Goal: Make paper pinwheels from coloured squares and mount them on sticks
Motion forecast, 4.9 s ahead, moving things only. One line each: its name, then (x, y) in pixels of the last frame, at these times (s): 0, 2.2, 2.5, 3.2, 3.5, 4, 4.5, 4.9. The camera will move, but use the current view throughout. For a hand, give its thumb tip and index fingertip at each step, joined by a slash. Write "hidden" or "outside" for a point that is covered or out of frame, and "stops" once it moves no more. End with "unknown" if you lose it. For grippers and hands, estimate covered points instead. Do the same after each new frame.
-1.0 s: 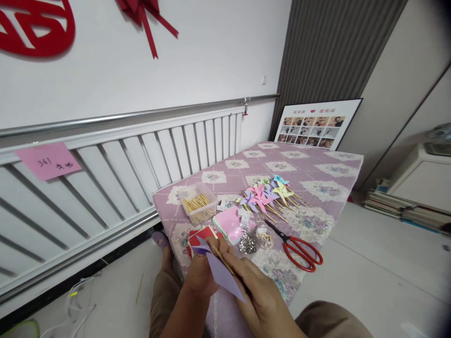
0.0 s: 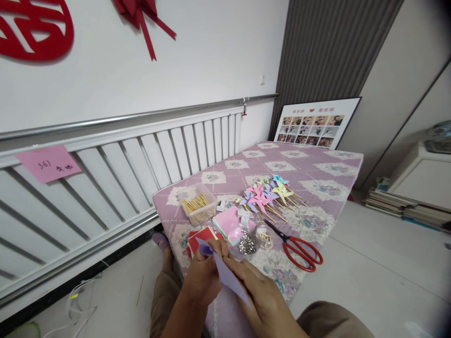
purple paper pinwheel on a stick: (223, 269) (276, 194) (274, 196) (271, 191) stops
right hand: (236, 281)/(220, 259) (295, 216)/(295, 218) (296, 217)/(293, 219) (294, 215)/(297, 213) (280, 234)/(280, 229) (275, 242)/(277, 237) (273, 243)/(274, 237) (272, 243)/(272, 238)

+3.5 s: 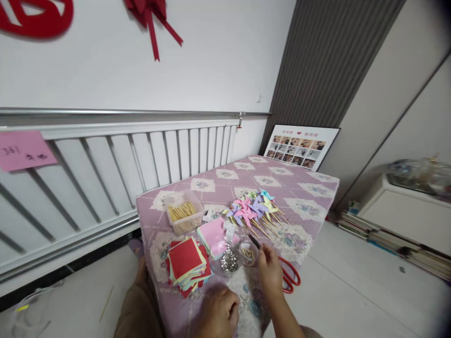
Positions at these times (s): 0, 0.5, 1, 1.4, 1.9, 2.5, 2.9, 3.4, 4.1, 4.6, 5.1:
red paper square: (185, 257) (185, 257) (185, 253) (185, 253) (185, 252) (186, 253) (185, 253) (184, 250) (170, 242) (195, 258) (206, 269)
left hand: (231, 310)/(240, 309) (202, 275)/(208, 273) (190, 268)/(189, 256) (189, 268)/(188, 257) (189, 265)/(189, 257) (189, 266)/(189, 259) (189, 266)/(189, 259) (183, 259)/(188, 261) (170, 243)/(173, 241) (182, 256)/(186, 253) (194, 273)/(197, 270)
right hand: (262, 250)/(262, 244) (256, 259)/(259, 253) (254, 259)/(256, 252) (253, 259)/(254, 253) (253, 258)/(254, 252) (253, 259)/(254, 253) (253, 258)/(253, 252) (253, 259)/(254, 252) (254, 258)/(257, 252) (256, 259)/(260, 254) (233, 295)/(236, 275)

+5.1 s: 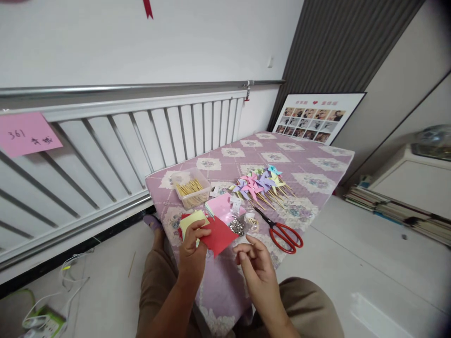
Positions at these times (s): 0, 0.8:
red paper square: (217, 235) (229, 240)
right hand: (243, 253)/(245, 238) (242, 256)/(237, 248)

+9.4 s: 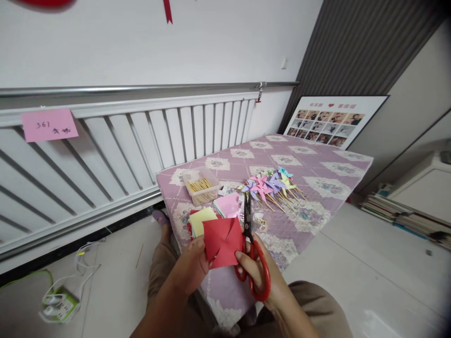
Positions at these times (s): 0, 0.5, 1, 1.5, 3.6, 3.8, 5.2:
red paper square: (223, 241) (212, 227) (210, 222) (211, 224) (206, 224) (216, 232) (237, 267)
red-handled scissors: (251, 249) (262, 257) (245, 268) (229, 279) (236, 283) (252, 269) (252, 246)
right hand: (234, 248)/(237, 231) (254, 252)/(248, 239) unknown

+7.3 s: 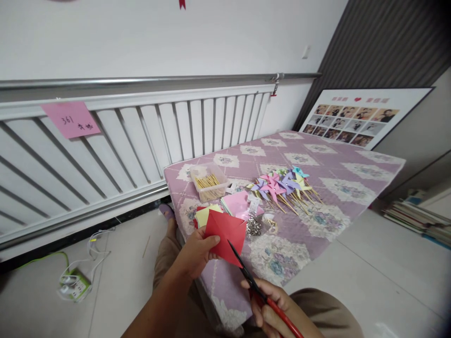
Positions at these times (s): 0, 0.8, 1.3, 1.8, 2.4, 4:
red paper square: (225, 237) (226, 237) (226, 236) (219, 224) (226, 236) (218, 222)
red-handled scissors: (258, 291) (259, 292) (258, 290) (271, 265) (252, 246) (236, 278)
left hand: (223, 237)/(225, 230) (223, 238)/(225, 230) (224, 238)/(225, 230) (216, 229)/(215, 226) (225, 244)/(227, 241) (214, 224)/(212, 218)
right hand: (262, 306)/(240, 283) (259, 309)/(240, 282) (258, 306)/(241, 282) (269, 274)/(259, 249) (234, 244)/(239, 247) (239, 303)/(223, 277)

